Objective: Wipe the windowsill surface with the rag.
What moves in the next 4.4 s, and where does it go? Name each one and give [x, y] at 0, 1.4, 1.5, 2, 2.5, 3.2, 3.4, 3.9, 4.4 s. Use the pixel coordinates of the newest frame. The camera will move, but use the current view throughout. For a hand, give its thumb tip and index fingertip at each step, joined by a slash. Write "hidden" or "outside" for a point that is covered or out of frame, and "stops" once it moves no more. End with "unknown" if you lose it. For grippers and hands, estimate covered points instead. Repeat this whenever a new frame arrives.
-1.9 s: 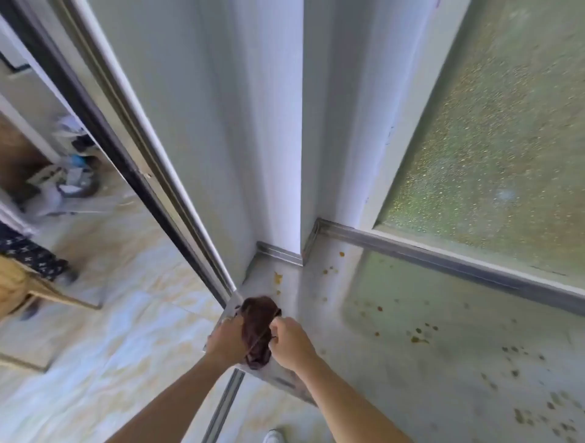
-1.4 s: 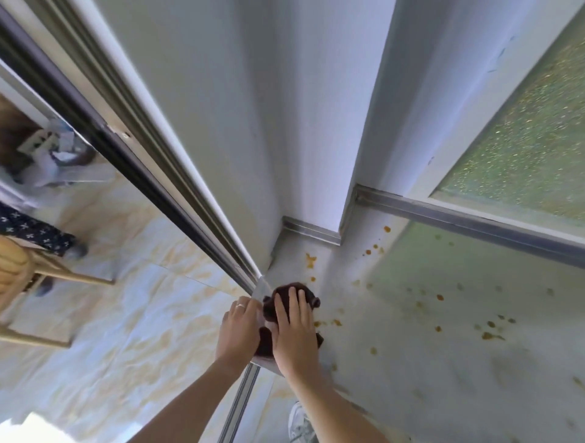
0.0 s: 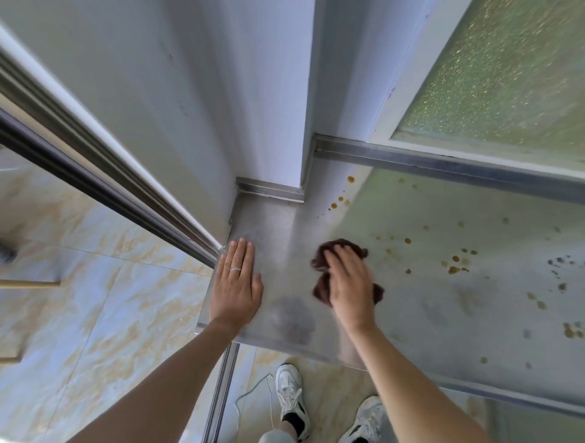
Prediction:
dark brown rag: [344, 272] [383, 229] [370, 219] [419, 197] [356, 195] [372, 233] [372, 285] [484, 271] [445, 282]
left hand: [254, 273]/[247, 245] [330, 233]/[324, 210] [330, 234]/[323, 208] [329, 234]/[322, 210] [330, 234]/[323, 208] [331, 234]/[326, 210] [327, 252]/[325, 230] [339, 264]/[331, 239] [384, 255]/[381, 229]
right hand: [337, 271]/[333, 252] [360, 222]/[358, 208] [344, 211]/[343, 195] [401, 182]/[403, 174] [337, 193]/[336, 178] [353, 227]/[347, 216] [346, 282]/[344, 263] [471, 256]/[471, 245] [426, 276]/[427, 255]

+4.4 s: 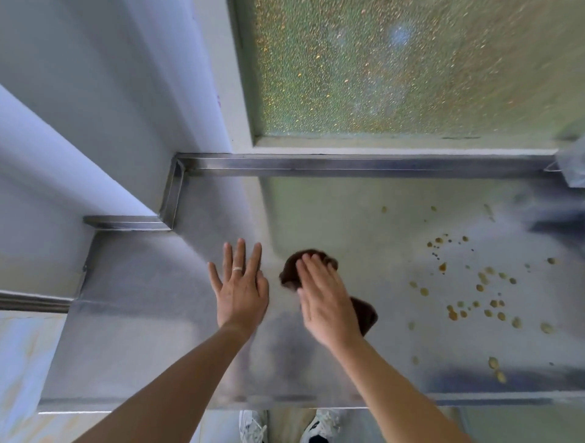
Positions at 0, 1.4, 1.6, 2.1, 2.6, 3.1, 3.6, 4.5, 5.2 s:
dark brown rag: [324, 289] [447, 200] [361, 206] [422, 197] [341, 251] [368, 331] [468, 279] [492, 216] [449, 346]
left hand: [258, 272]/[256, 244] [306, 240]/[297, 215] [305, 241]/[297, 216] [306, 240]/[297, 215] [304, 246]/[301, 223] [309, 315]/[301, 284] [314, 316]/[305, 285] [371, 284]/[363, 254] [396, 316]/[384, 286]
right hand: [304, 286]/[305, 262] [434, 189]/[439, 179] [346, 196]/[347, 181] [407, 188]/[407, 175] [323, 247]/[318, 230] [350, 331]/[348, 304] [449, 270]/[451, 254] [478, 205]/[477, 191] [441, 346]/[436, 316]

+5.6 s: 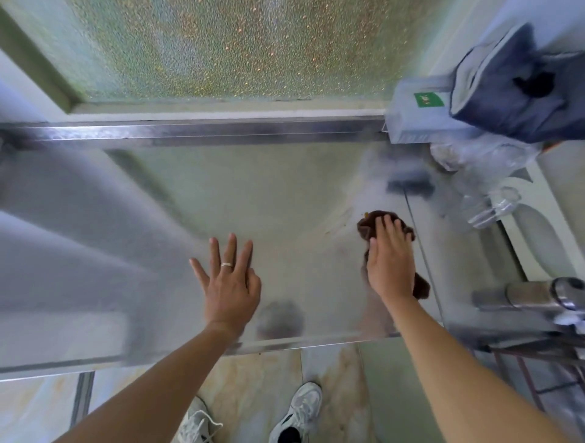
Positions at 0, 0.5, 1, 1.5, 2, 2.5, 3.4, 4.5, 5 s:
dark brown rag: [391, 250] [309, 297] [407, 208] [344, 227] [341, 178] [270, 173] [319, 241] [407, 228] [295, 300]
left hand: [250, 272]/[248, 244] [251, 266]/[250, 238] [256, 258]/[254, 229] [253, 248]/[253, 230] [254, 207]/[250, 186] [251, 210]/[241, 192] [257, 211]/[247, 185] [247, 274]/[249, 241] [249, 277]/[250, 248]
right hand: [377, 241]/[383, 225] [286, 289]/[286, 261] [396, 194]/[400, 184] [392, 195]/[398, 188] [335, 175]/[352, 161] [267, 170]/[271, 152] [312, 243]/[316, 220] [404, 228]/[417, 212] [294, 300]/[286, 277]

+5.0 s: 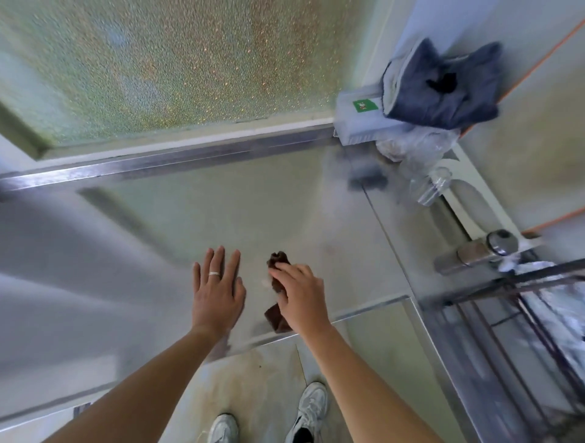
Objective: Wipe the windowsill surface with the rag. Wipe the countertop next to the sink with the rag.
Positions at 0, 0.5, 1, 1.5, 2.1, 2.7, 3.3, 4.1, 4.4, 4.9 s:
dark brown rag: [282, 292] outside outside outside outside hidden hidden hidden hidden hidden
left hand: [237, 281]/[233, 255] outside outside outside outside unknown
right hand: [281, 293]/[271, 274] outside outside outside outside unknown

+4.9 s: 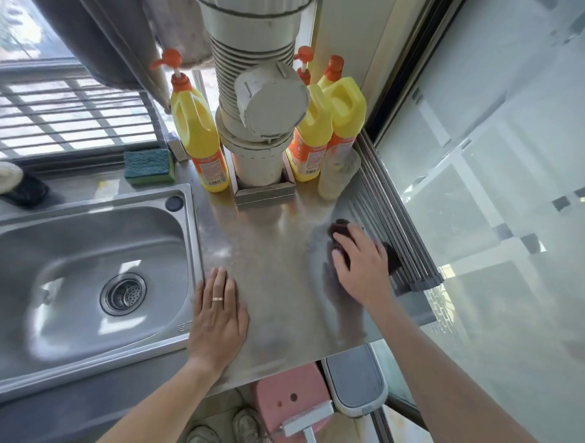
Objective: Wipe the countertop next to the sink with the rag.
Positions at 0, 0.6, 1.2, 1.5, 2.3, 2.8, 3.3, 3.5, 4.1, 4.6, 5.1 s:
dark brown rag: [358, 250] [287, 265] [259, 259] [351, 284] [360, 280] [265, 272] [319, 263] [313, 245] [317, 262] [264, 236] [322, 297]
left hand: [239, 305]/[229, 282] [233, 297]/[229, 283] [234, 297]/[230, 281] [233, 299]/[229, 283] [230, 300]/[227, 284] [232, 301]/[228, 283] [231, 300]/[227, 283] [233, 300]/[229, 284] [232, 301]/[230, 290] [233, 301]/[230, 289] [227, 304]/[226, 297]
right hand: [341, 249]/[341, 234] [277, 279]/[259, 260] [247, 274]/[238, 249] [351, 291]/[344, 266] [353, 287]/[351, 259] [257, 273]/[245, 252] [304, 256]/[313, 232] [299, 236]/[305, 214] [310, 262]/[306, 237] [253, 233]/[253, 212] [317, 294]/[307, 272]

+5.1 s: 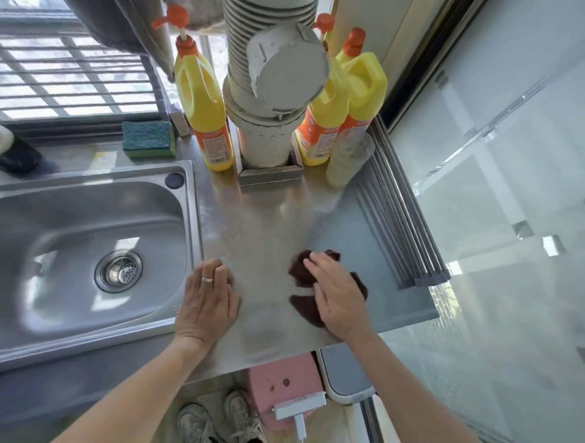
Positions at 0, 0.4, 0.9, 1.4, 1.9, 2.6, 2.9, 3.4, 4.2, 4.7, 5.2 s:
dark brown rag: [324, 286] [296, 249] [361, 294] [346, 284] [299, 233] [215, 240] [209, 207] [210, 229] [319, 281] [341, 285] [288, 277]
left hand: [226, 288]/[225, 280] [227, 286]/[225, 277] [227, 303]/[226, 295] [227, 302]/[227, 294] [227, 301]/[226, 291] [229, 301]/[228, 287] [228, 303]/[229, 291] [228, 305]/[224, 285] [230, 310]/[229, 293] [256, 307]/[253, 268] [259, 305]/[253, 264]
right hand: [319, 283]/[310, 260] [291, 244]/[292, 220] [358, 287]/[356, 265] [375, 253]/[378, 244] [287, 227]/[313, 206] [211, 238]/[207, 215] [202, 204]/[203, 183] [207, 231]/[204, 206] [324, 284]/[315, 253] [336, 286]/[337, 260] [280, 282]/[278, 255]

